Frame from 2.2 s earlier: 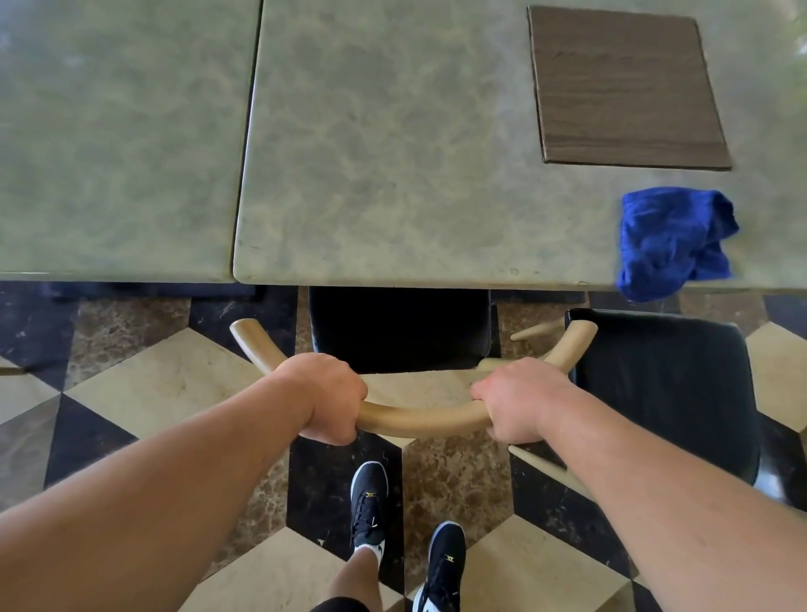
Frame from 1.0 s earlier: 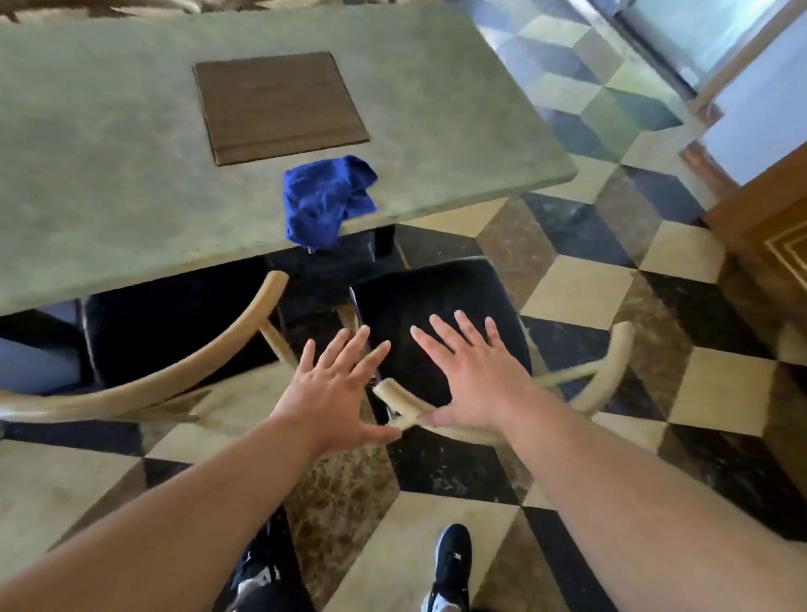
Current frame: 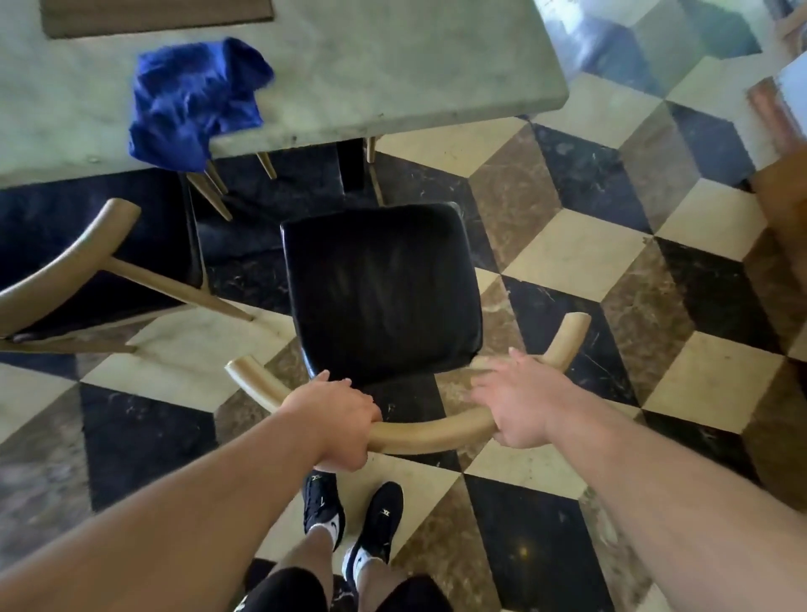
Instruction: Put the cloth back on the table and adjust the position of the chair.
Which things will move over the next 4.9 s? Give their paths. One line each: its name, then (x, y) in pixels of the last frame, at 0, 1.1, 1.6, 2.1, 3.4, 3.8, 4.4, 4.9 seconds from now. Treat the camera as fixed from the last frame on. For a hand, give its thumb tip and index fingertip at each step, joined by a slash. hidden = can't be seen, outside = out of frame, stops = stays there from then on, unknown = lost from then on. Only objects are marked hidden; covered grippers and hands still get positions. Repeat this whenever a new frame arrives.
wooden chair with black seat: (95, 259) (95, 259) (95, 259) (95, 259) (66, 293) (80, 289) stops
wooden chair with black seat: (385, 309) (398, 308) (377, 276) (339, 213) (309, 219) (305, 212) (303, 205) (304, 203)
left hand: (357, 445)/(376, 428) (361, 459)/(355, 451) (322, 385)/(321, 382) (251, 250)/(255, 247) (109, 256)/(105, 247) (142, 241)/(125, 229) (131, 254)/(120, 240) (138, 264)/(125, 251)
right hand: (493, 434)/(466, 400) (501, 431)/(497, 423) (477, 368)/(473, 357) (400, 226)/(401, 219) (189, 251)/(200, 226) (200, 256)/(206, 232) (207, 250)/(212, 229) (213, 255)/(222, 232)

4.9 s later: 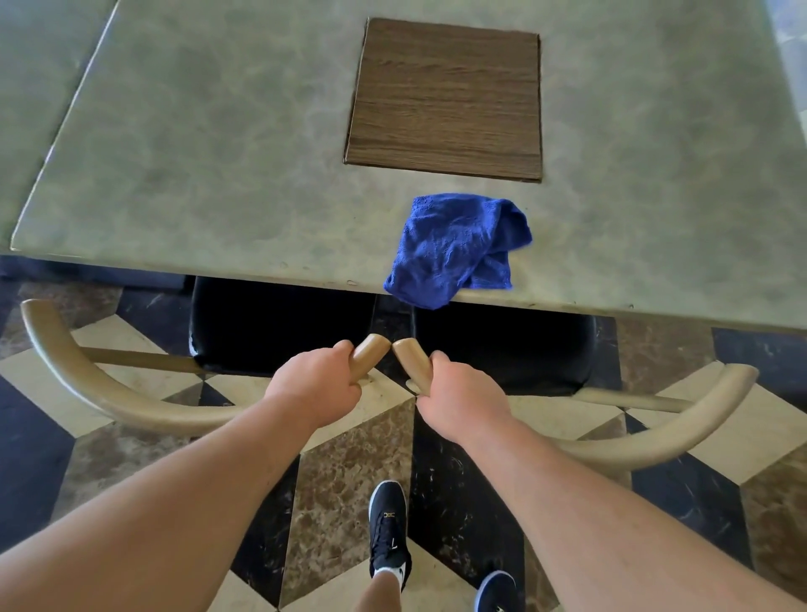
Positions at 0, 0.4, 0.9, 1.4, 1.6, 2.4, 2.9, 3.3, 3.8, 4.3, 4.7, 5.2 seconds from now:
wooden chair with black seat: (517, 366) (540, 369) (565, 354) stops
left hand: (350, 380)/(344, 365) (391, 386)/(377, 345) unknown
right hand: (417, 393)/(431, 372) (415, 383)/(449, 353) unknown

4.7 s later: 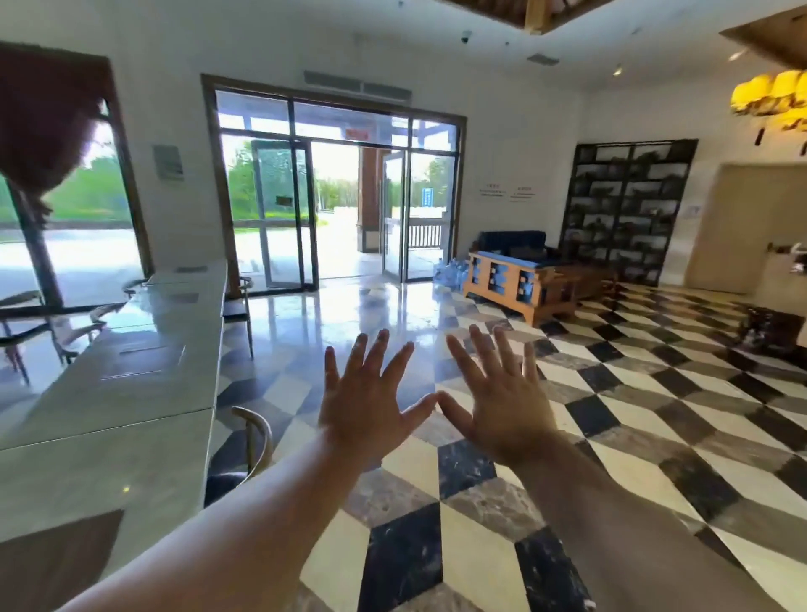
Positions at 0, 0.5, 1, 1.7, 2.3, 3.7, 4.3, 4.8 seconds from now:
wooden chair with black seat: (239, 559) (239, 559) (239, 559) (239, 559) (239, 559) outside outside outside
left hand: (437, 395)/(410, 341) (379, 323)/(359, 301) (312, 320)/(279, 305) (225, 441)/(164, 466) (259, 577)/outside outside (262, 498)/(220, 522) (279, 438)/(239, 447)
right hand: (436, 393)/(453, 335) (381, 325)/(385, 292) (315, 323)/(308, 301) (237, 431)/(200, 414) (262, 555)/(231, 571) (279, 555)/(274, 563) (258, 497)/(216, 497) (272, 431)/(236, 432)

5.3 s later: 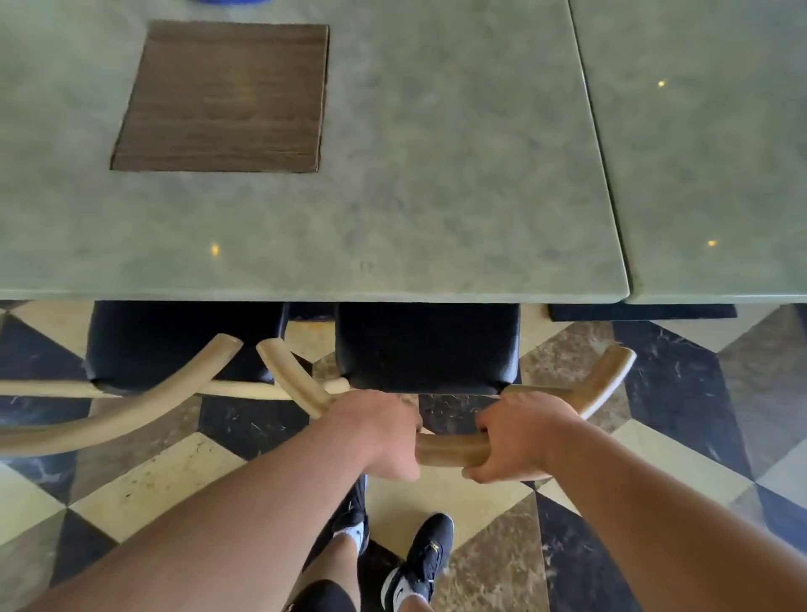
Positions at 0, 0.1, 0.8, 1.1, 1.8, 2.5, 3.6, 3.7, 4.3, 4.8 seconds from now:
wooden chair with black seat: (177, 360) (177, 360) (177, 360) (177, 360) (177, 360) (185, 377) (184, 359) stops
wooden chair with black seat: (429, 366) (429, 363) (427, 360) (420, 365) (405, 371) (396, 377) (402, 357) stops
left hand: (408, 465)/(403, 446) (403, 474)/(403, 444) (391, 436)/(380, 434) (371, 465)/(357, 462) (240, 435)/(223, 343) (138, 482)/(149, 461) (159, 419)/(169, 395) (153, 420)/(161, 399) (154, 420)/(161, 400) (155, 421)/(166, 396)
right hand: (462, 471)/(489, 445) (466, 472)/(489, 448) (508, 436)/(509, 429) (490, 459)/(485, 450) (354, 523)/(381, 456) (301, 481)/(311, 465) (311, 408)/(308, 392) (309, 406)/(306, 390) (303, 409)/(306, 392) (298, 427)/(301, 411)

